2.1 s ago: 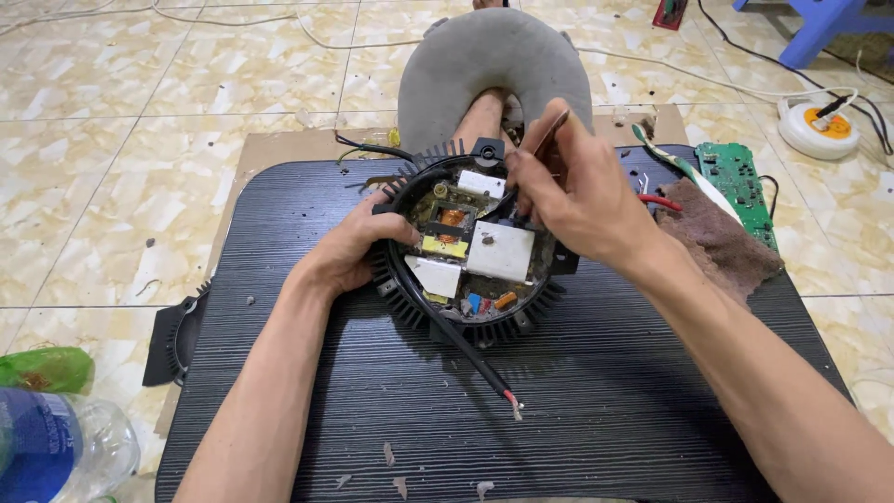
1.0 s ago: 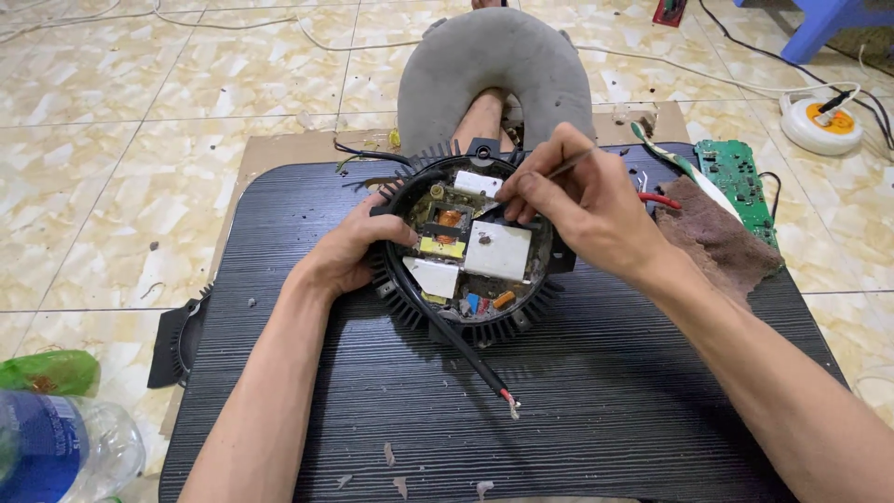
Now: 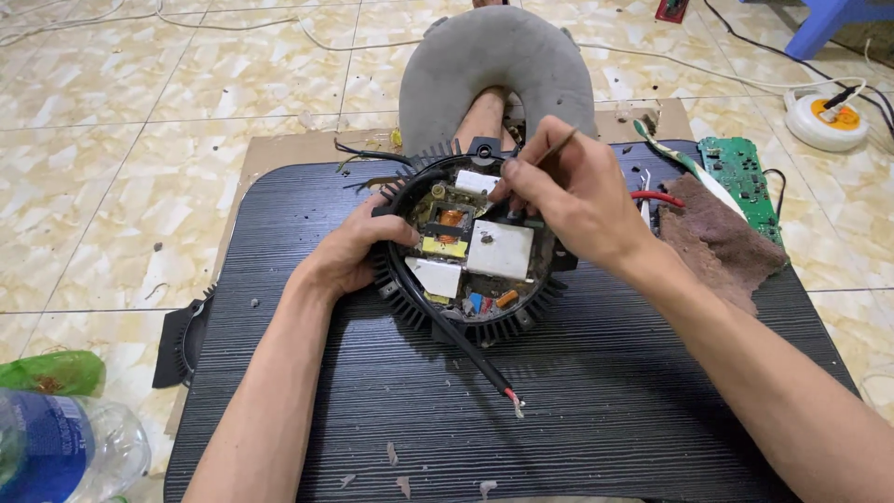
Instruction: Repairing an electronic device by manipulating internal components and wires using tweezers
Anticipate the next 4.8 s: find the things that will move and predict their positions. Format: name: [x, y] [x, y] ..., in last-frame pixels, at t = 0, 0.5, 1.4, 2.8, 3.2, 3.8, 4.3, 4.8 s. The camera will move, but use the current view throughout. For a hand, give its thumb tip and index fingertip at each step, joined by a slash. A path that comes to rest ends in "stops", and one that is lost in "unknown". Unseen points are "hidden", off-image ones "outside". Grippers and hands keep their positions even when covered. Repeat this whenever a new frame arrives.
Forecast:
left hand: [413, 239]/[413, 209] [415, 240]/[415, 206] [412, 245]/[417, 210] [424, 218]/[426, 175] [431, 219]/[430, 186] [431, 224]/[428, 192] [431, 219]/[421, 194] [412, 221]/[428, 194]
right hand: [502, 171]/[513, 179] [509, 147]/[520, 162] [508, 148]/[519, 166] [488, 168]/[508, 179] [507, 176]/[504, 167] [489, 172]/[511, 172] [495, 169]/[516, 172] [500, 164]/[513, 161]

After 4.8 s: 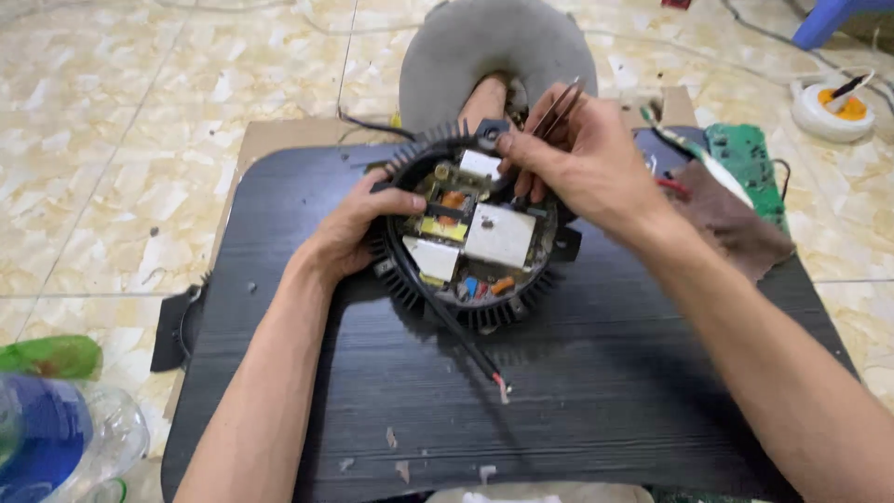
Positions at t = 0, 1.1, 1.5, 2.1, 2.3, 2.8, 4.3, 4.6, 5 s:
metal tweezers: [534, 136] [538, 194] [543, 142] [541, 139] [541, 140] [530, 121] [522, 162] [513, 166] [523, 174]
right hand: [505, 147]/[519, 143] [499, 201]/[509, 201] [514, 164]/[532, 146] [522, 154]/[537, 109] [532, 135]/[545, 113] [546, 107]/[535, 107] [529, 156]/[531, 141] [527, 162]/[526, 141] [526, 173]/[530, 155]

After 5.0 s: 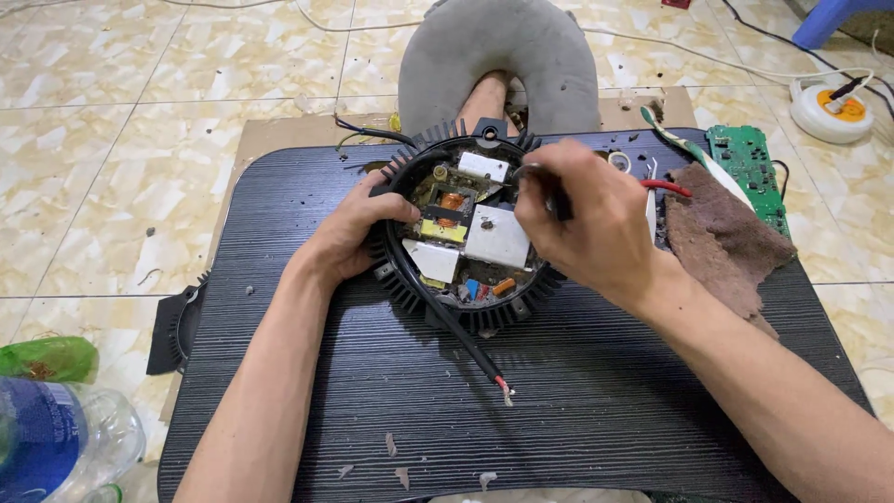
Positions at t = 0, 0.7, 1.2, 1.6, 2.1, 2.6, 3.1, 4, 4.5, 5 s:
metal tweezers: [522, 179] [523, 152] [538, 146] [498, 167] [508, 160] [518, 164] [500, 173] [496, 146] [508, 141] [489, 184]
right hand: [525, 178]/[530, 160] [521, 161]/[515, 124] [545, 120]/[558, 91] [504, 166]/[498, 143] [511, 151]/[507, 136] [516, 157]/[516, 132] [498, 172]/[491, 159] [491, 132]/[487, 129] [515, 113]/[507, 119] [500, 175]/[486, 183]

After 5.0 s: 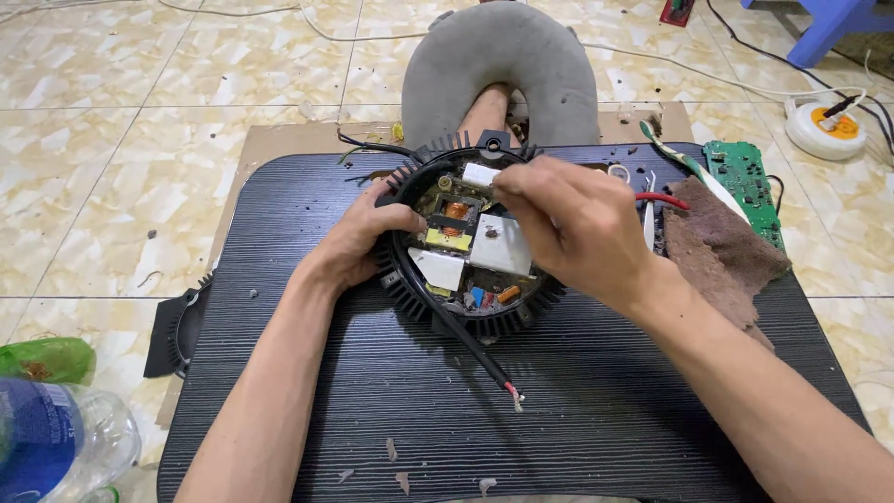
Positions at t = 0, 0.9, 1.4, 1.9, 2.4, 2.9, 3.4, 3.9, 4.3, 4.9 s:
metal tweezers: [496, 191] [496, 201] [496, 190] [515, 147] [491, 181] [475, 210] [490, 205] [475, 205] [500, 191] [495, 207]
right hand: [506, 183]/[493, 190] [515, 198]/[499, 202] [505, 175]/[488, 176] [519, 134]/[518, 134] [497, 174]/[487, 179] [483, 239]/[457, 225] [499, 216]/[478, 200] [492, 237]/[470, 218] [506, 200]/[482, 186] [501, 210]/[478, 199]

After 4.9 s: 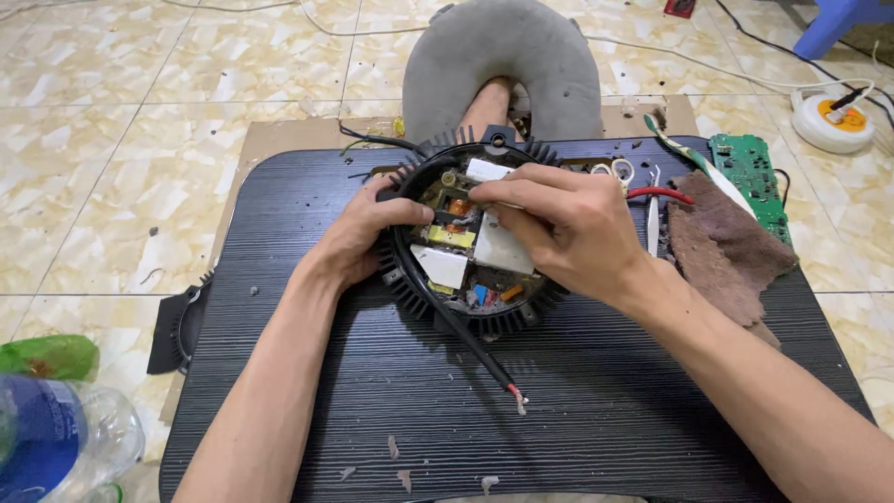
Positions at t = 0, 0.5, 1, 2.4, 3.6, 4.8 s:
metal tweezers: [493, 204] [478, 189] [507, 170] [465, 192] [508, 176] [507, 160]
right hand: [500, 207]/[476, 197] [494, 195]/[473, 184] [508, 174]/[488, 166] [490, 209]/[475, 190] [504, 179]/[485, 185] [499, 168]/[482, 162]

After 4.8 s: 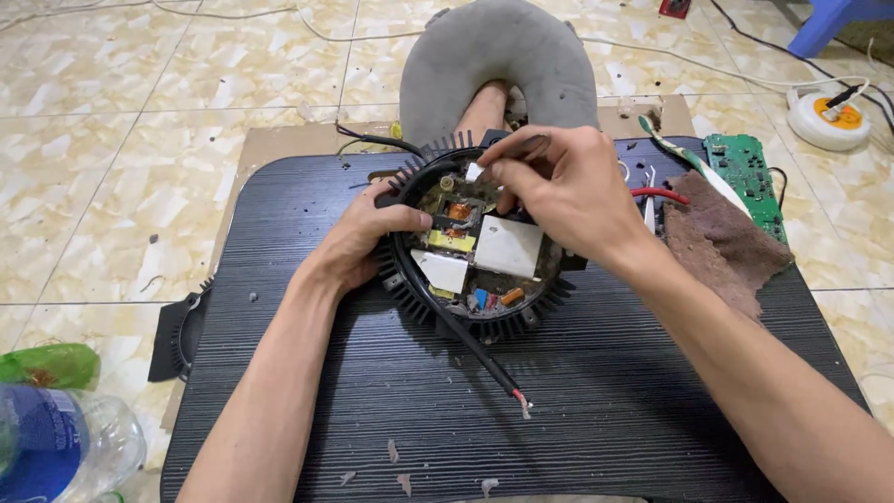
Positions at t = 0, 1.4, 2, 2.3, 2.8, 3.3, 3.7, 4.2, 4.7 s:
metal tweezers: [503, 165] [506, 161] [464, 196] [509, 167] [467, 198] [507, 199] [481, 214] [615, 159] hidden
left hand: [434, 225]/[428, 199] [434, 224]/[427, 199] [422, 229]/[429, 196] [425, 227]/[434, 194] [425, 223]/[433, 194] [423, 223]/[434, 196] [425, 221]/[431, 195] [409, 217]/[416, 204] [419, 210]/[402, 158]
right hand: [495, 173]/[478, 167] [501, 161]/[483, 149] [492, 204]/[470, 196] [501, 178]/[484, 167] [481, 221]/[468, 203] [511, 205]/[488, 201] [502, 222]/[479, 206] [573, 157]/[568, 138] [581, 237]/[563, 215]

